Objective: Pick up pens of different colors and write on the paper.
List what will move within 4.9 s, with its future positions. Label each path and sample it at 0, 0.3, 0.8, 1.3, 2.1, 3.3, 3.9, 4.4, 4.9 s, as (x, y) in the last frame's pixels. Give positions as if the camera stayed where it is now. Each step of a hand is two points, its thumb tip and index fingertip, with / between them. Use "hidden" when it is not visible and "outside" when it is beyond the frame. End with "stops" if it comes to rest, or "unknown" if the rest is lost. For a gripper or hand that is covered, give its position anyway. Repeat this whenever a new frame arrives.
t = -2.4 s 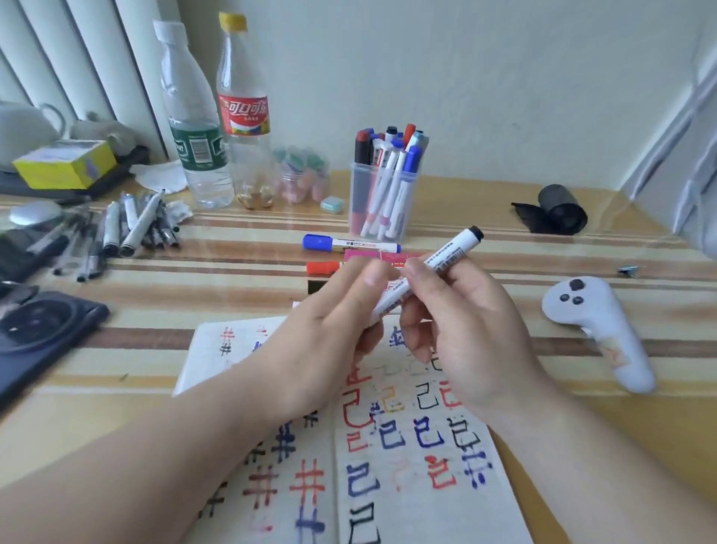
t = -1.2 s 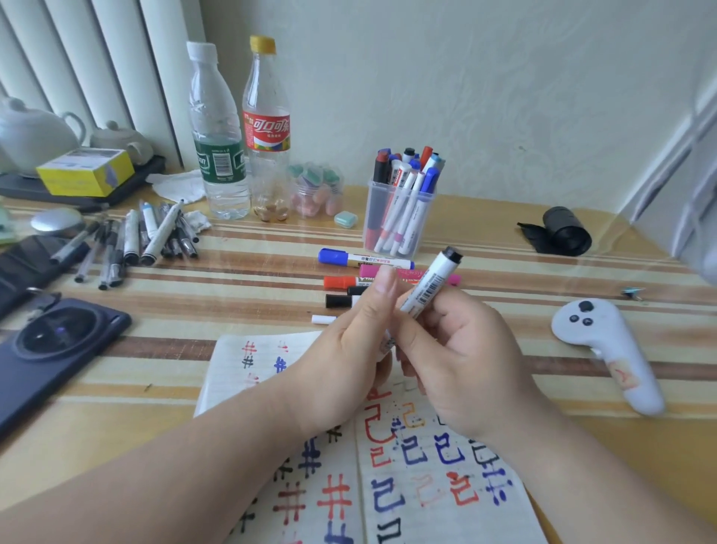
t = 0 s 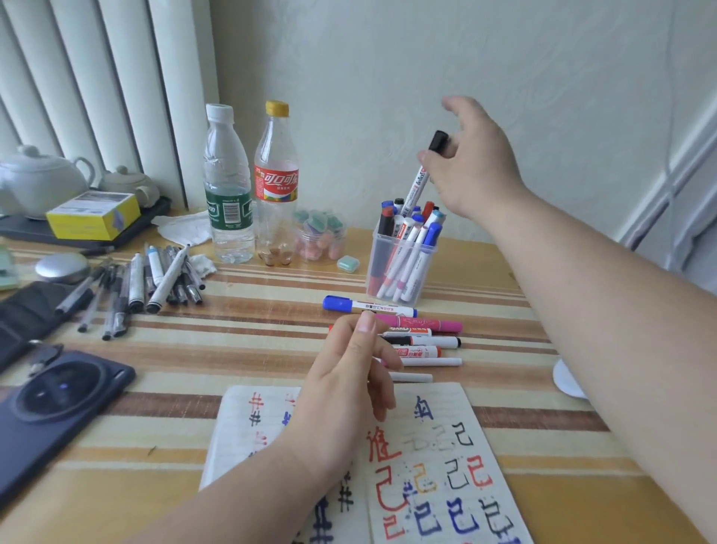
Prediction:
white marker with black cap and black print: (421, 179) (405, 200) hidden hidden hidden hidden hidden hidden hidden
thin white pen with blue band: (401, 378) (401, 378) (401, 378) (384, 383) (554, 496) (625, 469) outside outside outside
left hand: (369, 315)/(395, 340) (376, 318)/(399, 343) (387, 320)/(398, 358) (317, 310)/(348, 349) (455, 394)/(448, 414) (387, 474)/(428, 450) (401, 505)/(441, 497) (415, 527)/(444, 525) (416, 533)/(447, 531)
right hand: (425, 148)/(434, 115) (403, 166)/(405, 153) (404, 207)/(401, 220) (397, 358)/(400, 358) (493, 363)/(496, 384) (527, 361)/(567, 396) outside outside outside

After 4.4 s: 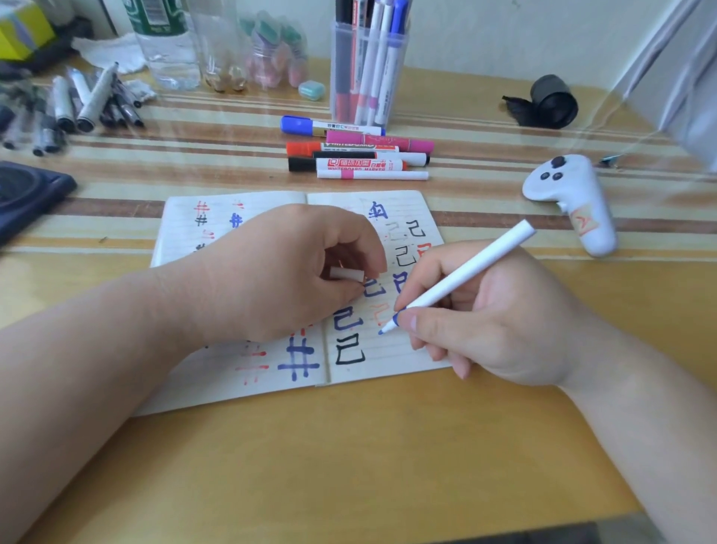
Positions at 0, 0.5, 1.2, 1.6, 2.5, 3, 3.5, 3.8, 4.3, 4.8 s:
thin white pen with blue band: (460, 276) (462, 277) (469, 272) (474, 269) (475, 266) (458, 283) (463, 283) (471, 274) (471, 279) (461, 288)
small white pen cap: (347, 275) (348, 277) (355, 280) (359, 278) (368, 275) stops
left hand: (361, 286)/(384, 273) (361, 289)/(385, 275) (367, 295)/(387, 288) (390, 278)/(403, 270) (385, 285)/(391, 282) (382, 286)/(390, 280) (383, 285)/(390, 283) (385, 286)/(389, 285) (378, 289)/(389, 283) (378, 289)/(388, 284)
right hand: (403, 317)/(405, 314) (409, 316)/(410, 317) (415, 313)/(427, 318) (418, 308)/(431, 314) (423, 305)/(427, 311) (406, 325)/(409, 324) (405, 321)/(419, 326) (421, 314)/(424, 316) (423, 320)/(430, 322) (407, 330)/(414, 330)

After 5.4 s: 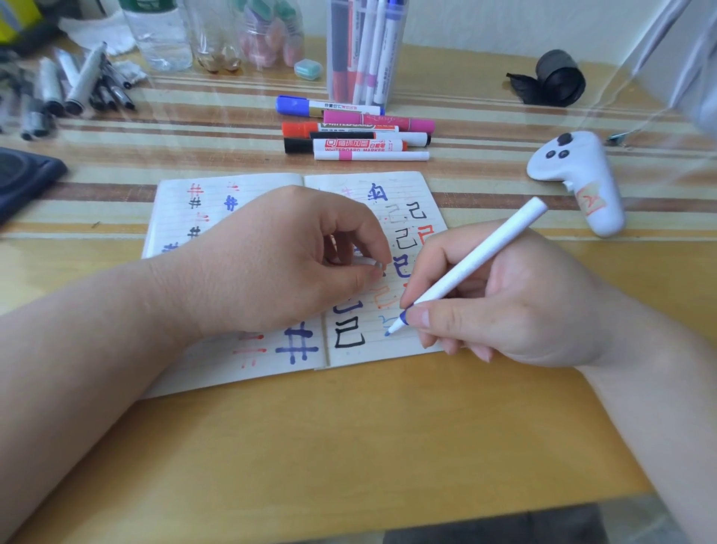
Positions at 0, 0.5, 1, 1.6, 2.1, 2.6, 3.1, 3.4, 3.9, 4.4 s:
thin white pen with blue band: (468, 265) (467, 266) (474, 268) (511, 218) (499, 225) (491, 211) (399, 223) (398, 221) (416, 150) outside
small white pen cap: (367, 261) (367, 262) (366, 262) (372, 259) (375, 259) (352, 224) (326, 185) (319, 173) (305, 149) outside
left hand: (381, 274)/(390, 268) (382, 273)/(389, 269) (378, 273)/(388, 268) (387, 271)/(394, 254) (381, 268)/(387, 258) (396, 220)/(396, 235) (363, 183)/(361, 210) (377, 177)/(375, 224) (350, 136)/(352, 166) (318, 128)/(300, 81)
right hand: (410, 314)/(414, 310) (408, 314)/(411, 314) (424, 320)/(426, 320) (432, 248)/(437, 243) (441, 241)/(445, 247) (442, 217)/(426, 212) (423, 221)/(435, 223) (414, 226)/(437, 225) (434, 162)/(430, 151) outside

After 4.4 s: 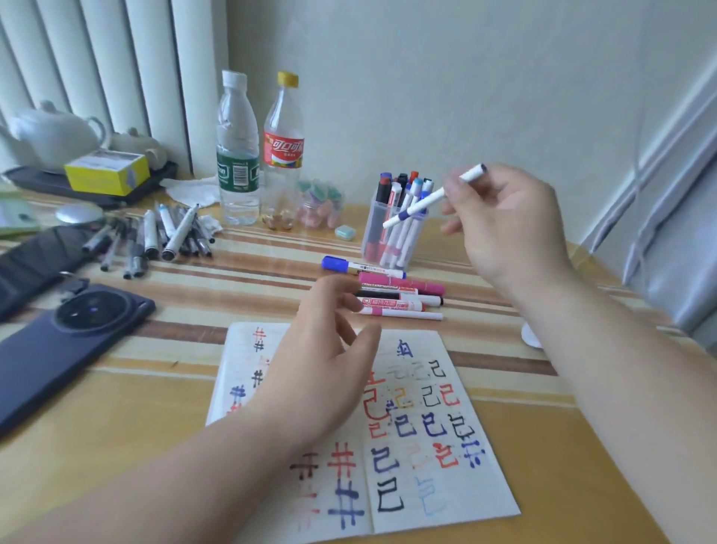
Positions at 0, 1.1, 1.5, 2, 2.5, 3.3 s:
white whiteboard marker with red label: (385, 303) (385, 303) (385, 303) (379, 310) (402, 290) (452, 324)
black marker cap: (340, 301) (340, 301) (340, 301) (341, 304) (356, 295) hidden
left hand: (377, 317)/(368, 286) (394, 364)/(429, 348) (382, 370)/(429, 342) (382, 372)/(427, 348) (377, 367)/(410, 358) (416, 349)/(435, 344)
right hand: (448, 177)/(447, 190) (412, 217)/(403, 218) (393, 314)/(385, 309) (392, 314)/(382, 294) (400, 292)/(403, 292) (427, 338)/(418, 342)

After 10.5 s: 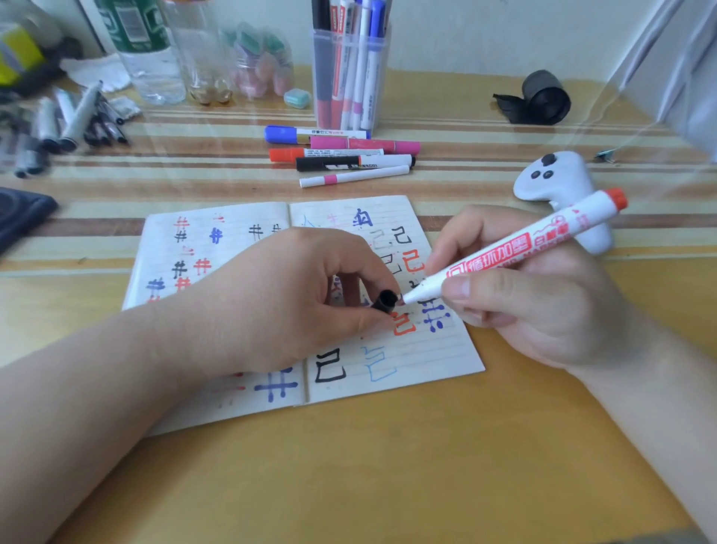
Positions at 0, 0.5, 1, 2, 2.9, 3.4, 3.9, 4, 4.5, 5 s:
white whiteboard marker with red label: hidden hidden (467, 234) (429, 220) (388, 271) (378, 264) (416, 191) (406, 167) (383, 155) (390, 206)
black marker cap: (385, 301) (387, 300) (396, 298) (389, 297) (296, 256) (311, 258) (327, 214) (340, 214) (407, 218) (481, 223)
left hand: (396, 327)/(402, 304) (408, 323)/(410, 308) (409, 314)/(421, 261) (355, 268)/(371, 190) (314, 164)/(327, 235) (325, 193)/(311, 243) (357, 166)/(321, 210) (347, 148)/(316, 195) (256, 102)/(339, 141) (363, 179)/(363, 200)

